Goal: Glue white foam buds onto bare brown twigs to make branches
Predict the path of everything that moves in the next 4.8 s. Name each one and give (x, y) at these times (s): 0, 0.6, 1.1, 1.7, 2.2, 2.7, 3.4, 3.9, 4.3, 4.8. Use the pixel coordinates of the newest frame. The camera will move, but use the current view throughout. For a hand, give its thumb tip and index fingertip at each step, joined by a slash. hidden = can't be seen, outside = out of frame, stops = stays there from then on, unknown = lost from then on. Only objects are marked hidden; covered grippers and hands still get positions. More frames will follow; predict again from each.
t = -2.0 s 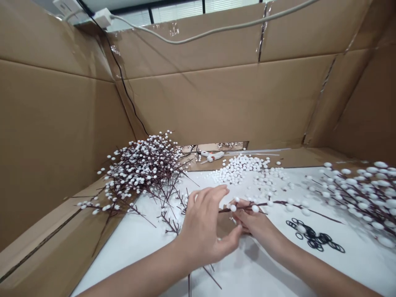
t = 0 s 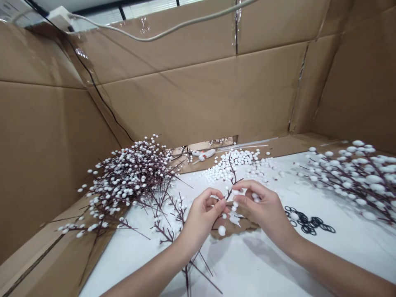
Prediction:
brown twig with white buds: (228, 200) (232, 207) (232, 209) (231, 211) (231, 214) (230, 215) (229, 217) (227, 216) (230, 218) (229, 220)
white foam bud: (236, 192) (235, 194) (236, 195) (235, 197) (235, 199) (235, 200) (235, 202) (231, 197) (233, 202) (233, 203)
left hand: (230, 198)/(223, 201) (232, 203)/(228, 205) (232, 204)/(228, 209) (231, 207)/(230, 211) (230, 207)/(229, 211) (230, 207)/(229, 211) (229, 205)/(229, 212) (226, 202)/(225, 207) (231, 205)/(230, 212) (230, 207)/(230, 213)
right hand: (235, 195)/(233, 192) (236, 197)/(234, 193) (237, 197)/(235, 194) (237, 199)/(234, 198) (236, 201)/(234, 199) (235, 202)/(233, 201) (233, 205)/(234, 203) (234, 204)/(231, 197) (236, 201)/(232, 203) (234, 203)/(233, 207)

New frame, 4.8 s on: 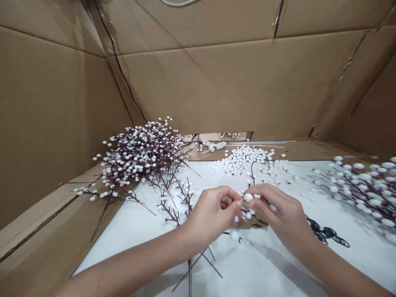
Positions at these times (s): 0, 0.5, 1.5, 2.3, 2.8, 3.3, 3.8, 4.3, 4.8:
brown twig with white buds: (243, 213) (241, 213) (241, 215) (237, 222) (237, 225) (230, 227) (226, 224) (224, 233) (226, 236)
white foam bud: hidden hidden hidden hidden hidden (275, 192) (257, 189) (253, 192) (251, 198)
left hand: (246, 201)/(244, 206) (243, 198)/(242, 205) (241, 203)/(243, 209) (237, 182)/(243, 195) (240, 194)/(246, 199) (238, 187)/(237, 194) (230, 184)/(230, 189) (242, 198)/(231, 198) (241, 202)/(234, 202)
right hand: (250, 198)/(247, 201) (249, 197)/(246, 191) (254, 201)/(244, 205) (255, 206)/(239, 197) (267, 201)/(253, 198) (265, 185)/(273, 194) (253, 187)/(249, 187) (248, 195)/(254, 192) (246, 205)/(256, 199)

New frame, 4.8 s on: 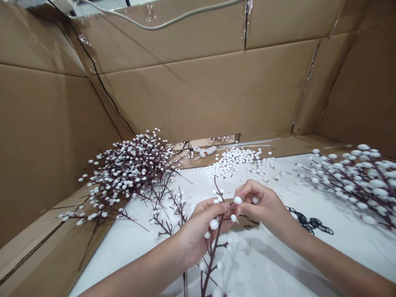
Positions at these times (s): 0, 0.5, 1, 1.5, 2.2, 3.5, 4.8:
brown twig with white buds: (215, 242) (216, 241) (217, 242) (217, 243) (211, 236) (214, 255) (218, 270)
white foam bud: (238, 200) (238, 200) (239, 204) (237, 206) (226, 199) (232, 221) hidden
white foam bud: (256, 200) (256, 200) (257, 203) (256, 205) (248, 201) (237, 194) (240, 207)
left hand: (228, 205)/(222, 206) (229, 204)/(222, 206) (230, 207)/(224, 206) (229, 207)/(225, 210) (219, 186)/(219, 192) (234, 204)/(242, 224) (238, 217)/(249, 241)
right hand: (233, 207)/(242, 201) (232, 207)/(242, 202) (232, 210)/(242, 208) (231, 210)/(241, 210) (234, 201)/(228, 188) (236, 191)/(231, 190) (235, 210)/(236, 208)

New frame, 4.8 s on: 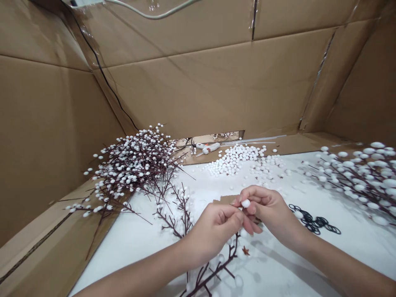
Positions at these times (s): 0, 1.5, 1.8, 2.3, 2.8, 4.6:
brown twig with white buds: (223, 266) (197, 219) (207, 215) (211, 214) (359, 163) outside
white foam bud: (246, 204) (208, 182) hidden hidden hidden hidden
left hand: (243, 213)/(255, 238) (209, 179)/(213, 179) (183, 173)/(185, 168) (178, 169)/(181, 159) (198, 177)/(204, 159) (189, 186)/(197, 199)
right hand: (240, 206)/(241, 204) (240, 186)/(233, 184) (231, 206)/(220, 210) (214, 248)/(215, 265) (394, 227)/(385, 267) outside

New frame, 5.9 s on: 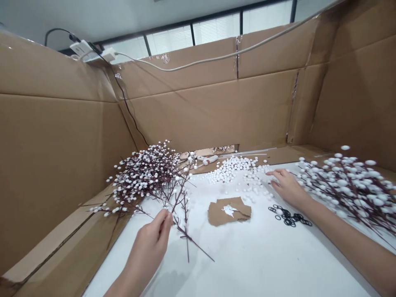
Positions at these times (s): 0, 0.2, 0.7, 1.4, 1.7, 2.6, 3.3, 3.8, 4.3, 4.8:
brown twig with a few white buds: (178, 200) (192, 186) (204, 174) (202, 172) (201, 172) (204, 173) (207, 176) (206, 177) (208, 181) (214, 185)
small cardboard glue applicator strip: (242, 214) (242, 214) (242, 214) (242, 214) (242, 214) (242, 214) (242, 214) (242, 214) (243, 214) (241, 195)
left hand: (174, 219)/(166, 233) (183, 201)/(184, 214) (196, 188)/(198, 199) (192, 187)/(197, 197) (193, 186)/(197, 197) (196, 187)/(199, 198) (207, 196)/(209, 197) (214, 197)/(210, 202) (212, 198)/(212, 210) (210, 199)/(217, 209)
right hand: (273, 180)/(265, 176) (269, 175)/(257, 172) (249, 177)/(249, 175) (257, 162)/(254, 162) (262, 161)/(258, 161) (260, 164)/(256, 166) (248, 166)/(255, 177) (255, 196)/(261, 204) (242, 206)/(255, 214) (243, 190)/(258, 200)

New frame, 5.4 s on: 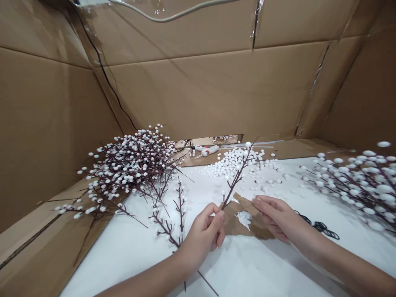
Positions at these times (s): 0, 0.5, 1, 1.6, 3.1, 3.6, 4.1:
brown twig with a few white buds: (233, 186) (236, 191) (238, 191) (237, 188) (242, 189) stops
small cardboard glue applicator strip: (247, 205) (249, 207) (248, 207) (247, 206) (263, 187) stops
left hand: (225, 210)/(221, 223) (227, 211)/(220, 223) (227, 211)/(221, 224) (225, 210)/(223, 224) (224, 210)/(226, 231) stops
right hand: (249, 197)/(265, 212) (251, 199)/(269, 215) (251, 199)/(267, 215) (250, 199)/(266, 214) (266, 181)/(278, 198) (264, 183)/(279, 200) (263, 184)/(277, 199)

